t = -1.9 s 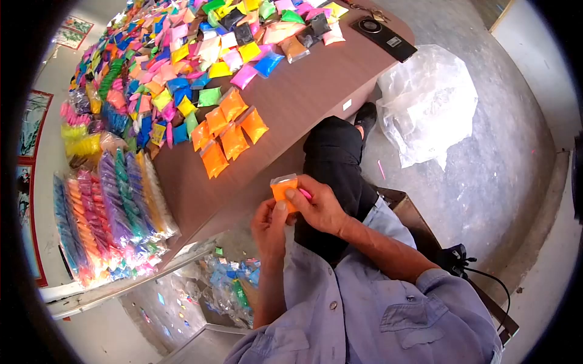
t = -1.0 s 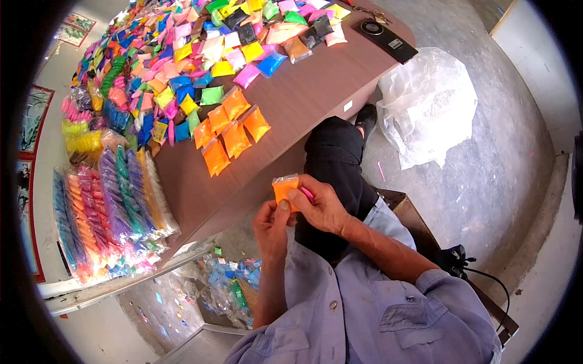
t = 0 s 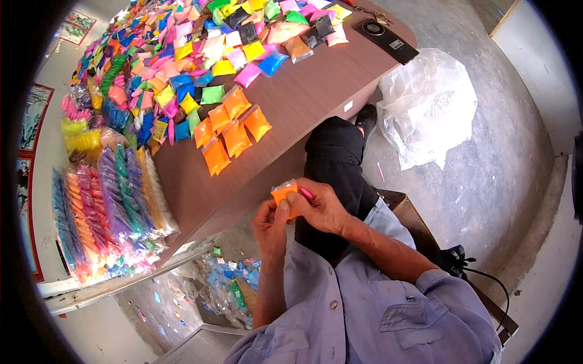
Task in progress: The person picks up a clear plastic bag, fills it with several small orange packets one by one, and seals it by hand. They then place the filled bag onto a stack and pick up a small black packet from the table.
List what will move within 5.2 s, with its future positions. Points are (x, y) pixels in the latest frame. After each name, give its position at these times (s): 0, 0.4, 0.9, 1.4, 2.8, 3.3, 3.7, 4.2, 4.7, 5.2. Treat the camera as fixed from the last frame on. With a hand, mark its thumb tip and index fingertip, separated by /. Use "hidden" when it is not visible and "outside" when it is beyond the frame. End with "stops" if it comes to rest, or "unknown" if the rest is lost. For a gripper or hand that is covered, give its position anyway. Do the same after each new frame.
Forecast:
small orange packet: (285, 196) (286, 199) (284, 202) (285, 207) (284, 202) (285, 200) (286, 195) (285, 196) (285, 196) (281, 202)

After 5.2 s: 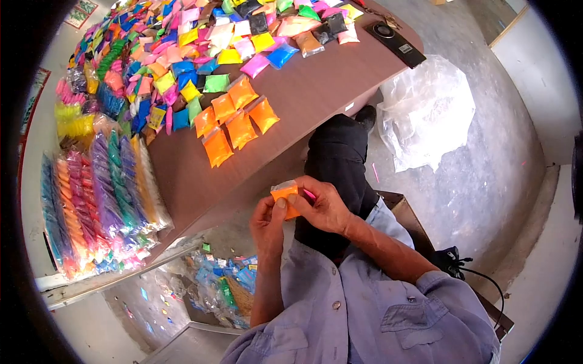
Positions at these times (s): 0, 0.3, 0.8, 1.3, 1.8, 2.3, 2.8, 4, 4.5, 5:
small orange packet: (286, 197) (284, 200) (271, 208) (266, 215) (293, 191) (328, 181) (311, 144) (312, 140) (324, 106) (317, 95)
pink plastic stick tool: (310, 195) (308, 193) (292, 196) (286, 200) (327, 172) (360, 164) (341, 122) (335, 122) (323, 158) (302, 142)
left hand: (280, 200)/(281, 196) (278, 201)/(277, 195) (262, 204)/(265, 201) (254, 209)/(259, 209) (252, 191)/(260, 190) (290, 189)/(291, 187) (268, 186)/(264, 180) (319, 162)/(314, 159) (318, 176)/(314, 173) (296, 162)/(294, 160)
right hand: (291, 198)/(286, 187) (288, 198)/(286, 192) (274, 203)/(273, 199) (269, 208)/(268, 204) (301, 174)/(298, 175) (339, 165)/(334, 167) (315, 129)/(315, 137) (325, 122)/(314, 120) (339, 90)/(330, 95) (325, 85)/(329, 72)

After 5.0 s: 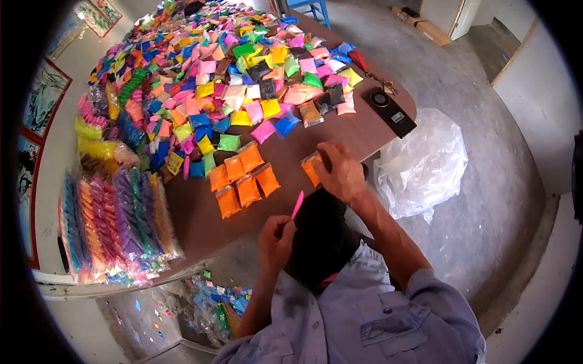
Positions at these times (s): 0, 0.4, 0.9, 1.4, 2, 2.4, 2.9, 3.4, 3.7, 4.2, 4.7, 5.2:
small orange packet: (312, 169) (316, 170) (326, 171) (327, 170) (325, 170) (325, 171) (326, 171) (327, 171) (327, 171) (326, 171) stops
pink plastic stick tool: (297, 207) (300, 182) (311, 165) (321, 160) (311, 170) (322, 168) (322, 168) (319, 170) (313, 164) (314, 163) (312, 167) (308, 173)
left hand: (291, 224)/(290, 221) (293, 194)/(291, 189) (306, 175)/(303, 177) (312, 164)/(309, 168) (305, 179)/(300, 181) (317, 174)/(313, 174) (317, 176)/(312, 175) (313, 181)/(308, 182) (311, 174)/(305, 176) (310, 175)/(305, 176) (307, 177)/(304, 179) (304, 186)/(299, 188)
right hand: (319, 161)/(324, 148) (317, 192)/(315, 173) (328, 192)/(327, 177) (326, 194)/(325, 176) (336, 189)/(326, 175) (335, 188)/(327, 174) (334, 188)/(330, 174) (331, 187)/(328, 173) (330, 189)/(328, 175) (330, 181)/(332, 172) (331, 183)/(330, 169) (329, 179)/(328, 168)

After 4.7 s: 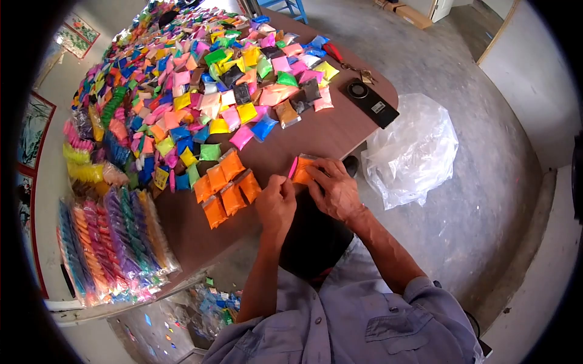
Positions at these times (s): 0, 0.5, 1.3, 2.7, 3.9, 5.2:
small orange packet: (305, 170) (303, 169) (303, 168) (300, 168) (247, 181) (247, 186)
pink plastic stick tool: (292, 169) (287, 176) (284, 182) (179, 226) stops
left hand: (288, 180)/(285, 182) (285, 190)/(281, 192) (283, 193)/(280, 194) (183, 235)/(184, 235) stops
right hand: (313, 184)/(310, 169) (311, 180)/(308, 168) (309, 174)/(307, 166) (300, 183)/(299, 166) (257, 194)/(240, 184) (257, 198)/(243, 183)

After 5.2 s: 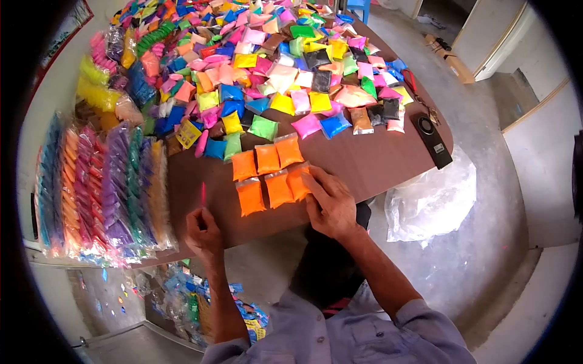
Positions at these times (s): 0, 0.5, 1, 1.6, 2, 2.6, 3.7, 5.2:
pink plastic stick tool: (203, 197) (204, 197) (208, 198) (198, 199) (195, 197) (188, 199) (212, 222) (212, 222)
small clear plastic bag: hidden hidden hidden hidden hidden hidden (377, 265) (323, 295)
left hand: (203, 210)/(202, 211) (204, 209)/(203, 211) (205, 209)/(205, 211) (195, 209)/(191, 204) (194, 207)/(188, 200) (187, 207)/(179, 203) (338, 282)/(338, 274) (240, 272)/(239, 270)
right hand: (313, 197)/(306, 177) (312, 197)/(310, 176) (316, 199)/(312, 176) (327, 201)/(329, 177) (406, 213)/(412, 203) (438, 211)/(445, 204) (401, 276)/(407, 268) (354, 269)/(347, 267)

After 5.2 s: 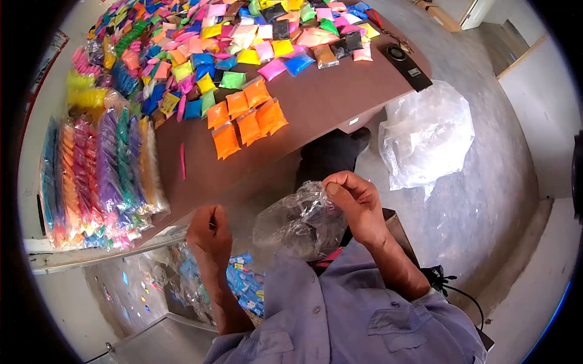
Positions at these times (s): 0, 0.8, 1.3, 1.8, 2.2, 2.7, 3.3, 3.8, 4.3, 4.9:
left hand: (216, 211)/(217, 210) (282, 222)/(277, 197) (276, 210)/(273, 204) (284, 210)/(278, 197) (282, 212)/(277, 204) (286, 208)/(273, 207) (297, 215)/(287, 202) (300, 219)/(297, 212) (291, 217)/(290, 209) (295, 217)/(294, 212)
right hand: (328, 189)/(321, 188) (310, 197)/(304, 195) (303, 215)/(305, 198) (305, 228)/(306, 215) (306, 226)/(307, 216) (299, 242)/(302, 237) (302, 239)/(307, 233) (305, 237)/(309, 228) (307, 241)/(313, 232) (307, 239)/(314, 230)

